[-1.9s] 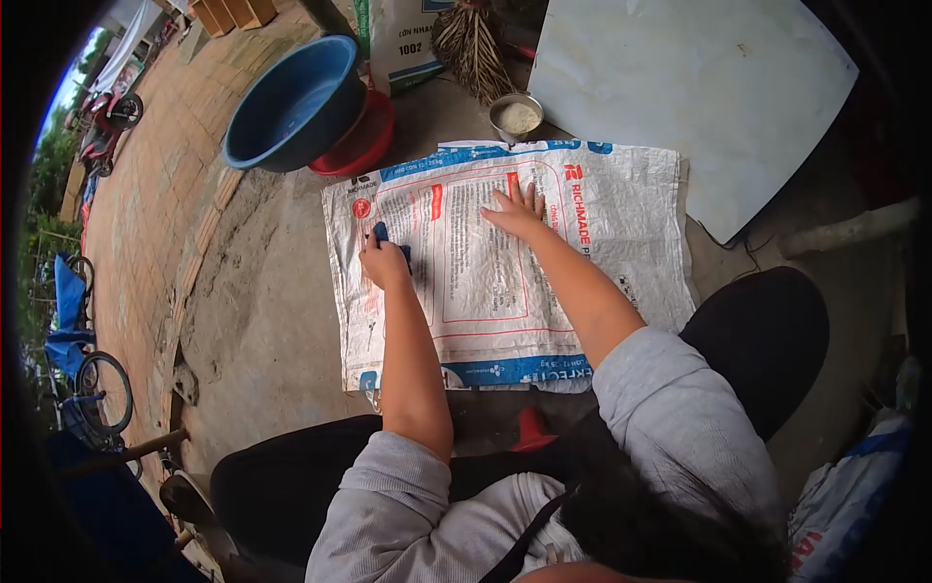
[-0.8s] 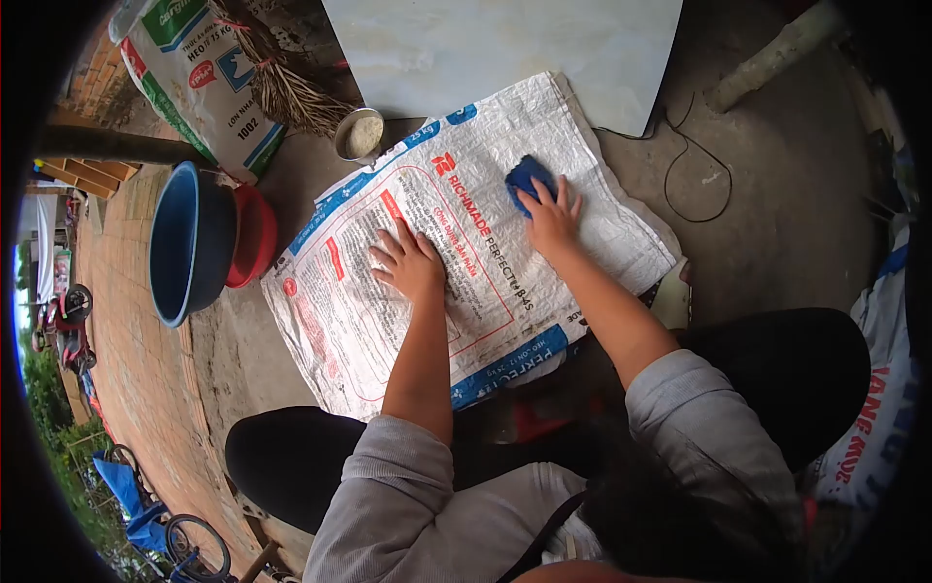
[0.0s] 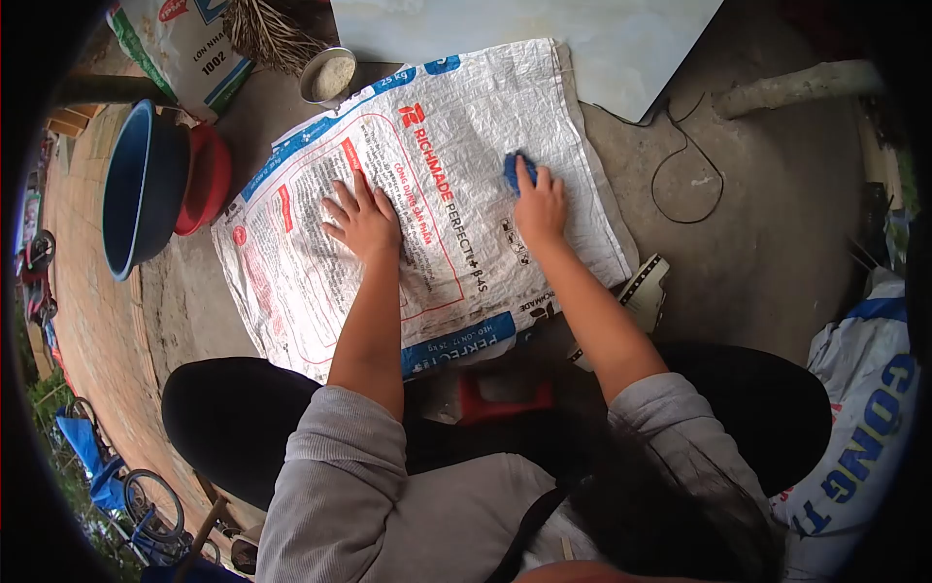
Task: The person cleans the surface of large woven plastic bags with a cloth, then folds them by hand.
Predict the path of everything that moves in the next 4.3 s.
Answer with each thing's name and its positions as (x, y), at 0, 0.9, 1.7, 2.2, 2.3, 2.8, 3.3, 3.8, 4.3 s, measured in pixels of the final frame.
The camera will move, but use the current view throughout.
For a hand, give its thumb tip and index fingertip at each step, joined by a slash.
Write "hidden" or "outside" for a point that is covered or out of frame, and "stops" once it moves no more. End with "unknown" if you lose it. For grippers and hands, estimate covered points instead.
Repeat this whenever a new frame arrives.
blue cloth: (518, 171) (292, 221) (240, 354) (289, 217) (267, 237) (261, 183) (244, 215) (321, 170) (261, 341)
right hand: (524, 195)/(522, 166) (335, 181)/(339, 164) (357, 233)/(346, 203) (361, 233)/(350, 203) (359, 234)/(347, 203) (362, 233)/(352, 200) (361, 231)/(350, 201) (368, 231)/(359, 198) (356, 232)/(349, 200)

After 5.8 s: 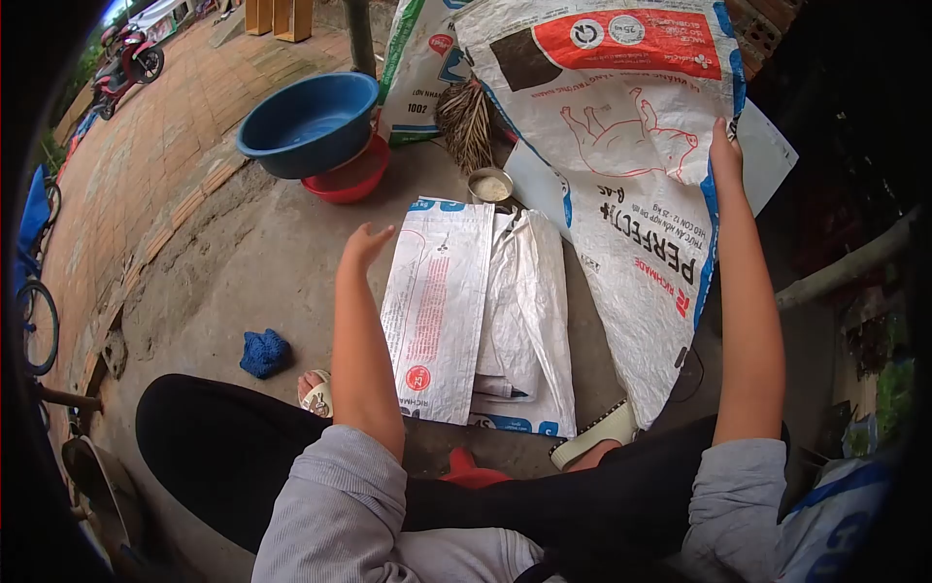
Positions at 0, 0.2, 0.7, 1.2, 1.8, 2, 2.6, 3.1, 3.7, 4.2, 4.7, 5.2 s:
white woven sack with red and blue print: (633, 182) (668, 209) (648, 238) (635, 258) (627, 258) (629, 256) (616, 223) (501, 277) (561, 335) (381, 293) (395, 280) (360, 268)
bundle of folded white woven sacks: (478, 313) (484, 314) (477, 313) (474, 304) (467, 309) (472, 308) (443, 271) (243, 164) (463, 269) (485, 311) (493, 314) (434, 302)
left hand: (390, 226)/(367, 222) (418, 285)/(389, 278) (539, 312)/(518, 300) (505, 286)/(503, 278) (474, 289)/(466, 280) (483, 287)/(463, 279) (405, 221)/(403, 214) outside (472, 186)/(464, 180) (500, 286)/(481, 278) (498, 291)/(478, 279) (425, 248)/(423, 245)
right hand: (718, 115)/(713, 118) (748, 133)/(740, 131) (719, 160)/(713, 155) (682, 175)/(683, 162) (682, 170)/(682, 159) (678, 167)/(677, 155) (680, 115)/(678, 104) (388, 319)/(368, 299) (526, 302)/(537, 281) (603, 334)/(626, 334) (556, 280)/(553, 281) (483, 290)/(490, 297)

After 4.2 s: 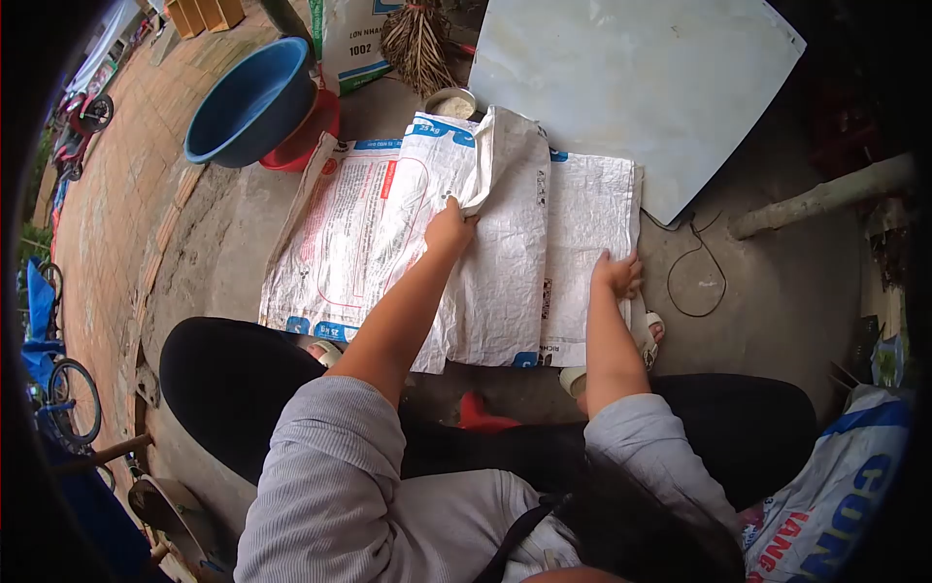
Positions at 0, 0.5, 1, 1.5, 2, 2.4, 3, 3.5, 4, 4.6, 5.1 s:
white woven sack with red and blue print: (364, 248) (363, 239) (335, 232) (352, 242) (356, 234) (443, 225) (445, 229) (465, 238) (468, 243) (444, 255) (435, 257)
bundle of folded white woven sacks: (466, 248) (478, 247) (416, 246) (416, 246) (416, 246) hidden hidden hidden hidden hidden hidden
left hand: (478, 218)/(456, 213) (478, 222)/(454, 213) (388, 195)/(388, 192) (312, 260)/(271, 242) (308, 204)/(312, 197) (460, 245)/(459, 221) (472, 266)/(451, 226) (410, 204)/(369, 186) (411, 245)/(411, 242) (390, 248)/(379, 205) (468, 267)/(467, 192)
right hand: (605, 251)/(631, 249) (531, 205)/(532, 204) (458, 227)/(470, 231) (448, 242)/(461, 233) (446, 241)/(458, 231) (469, 217)/(469, 209) (469, 191)/(479, 199) (499, 221)/(513, 224) (497, 229)/(544, 233) (468, 247)/(518, 254) (608, 217)/(619, 226)

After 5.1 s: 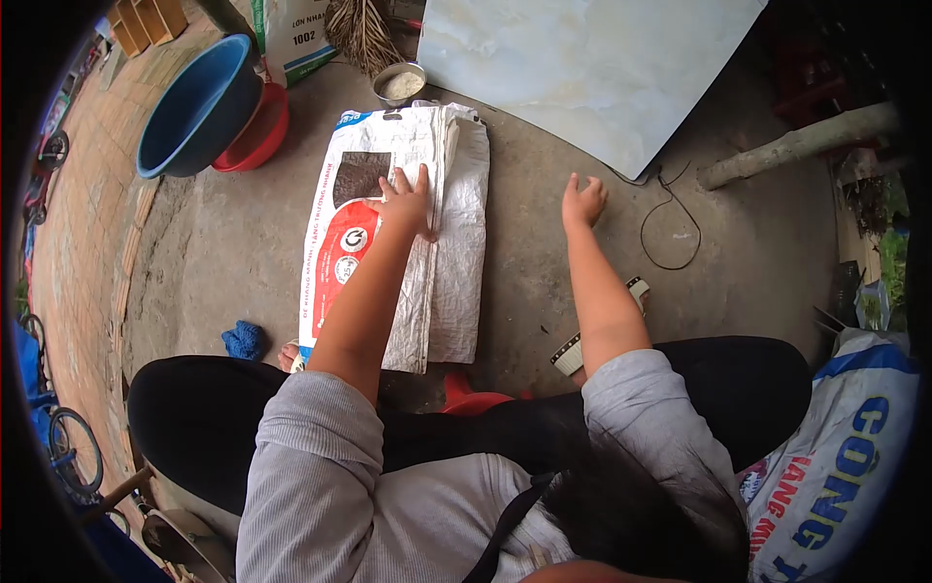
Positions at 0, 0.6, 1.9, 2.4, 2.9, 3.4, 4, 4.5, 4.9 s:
white woven sack with red and blue print: (405, 240) (405, 240) (405, 240) (405, 240) (405, 240) (391, 238) (426, 238) (430, 227) (453, 214)
bundle of folded white woven sacks: hidden hidden hidden hidden hidden hidden (444, 206) (414, 126) (448, 137)
thin black cord: (670, 222) (588, 150) (274, 248) (281, 246) (243, 105) (112, 245) (252, 237) (266, 222) (266, 222)
left hand: (433, 242)/(423, 165) (423, 218)/(417, 157) (159, 180)/(168, 176) (210, 152)/(172, 171) (288, 120)/(313, 125) (95, 263)/(92, 238) (302, 232)/(299, 233) (345, 210)/(353, 218) (343, 207)/(368, 209)
right hand: (572, 176)/(585, 185) (522, 128)/(519, 134) (394, 100)/(392, 99) (355, 90)/(346, 83) (302, 156)/(296, 151) (413, 120)/(435, 105) (493, 207)/(499, 214) (440, 159)/(475, 131) (489, 162)/(501, 136)

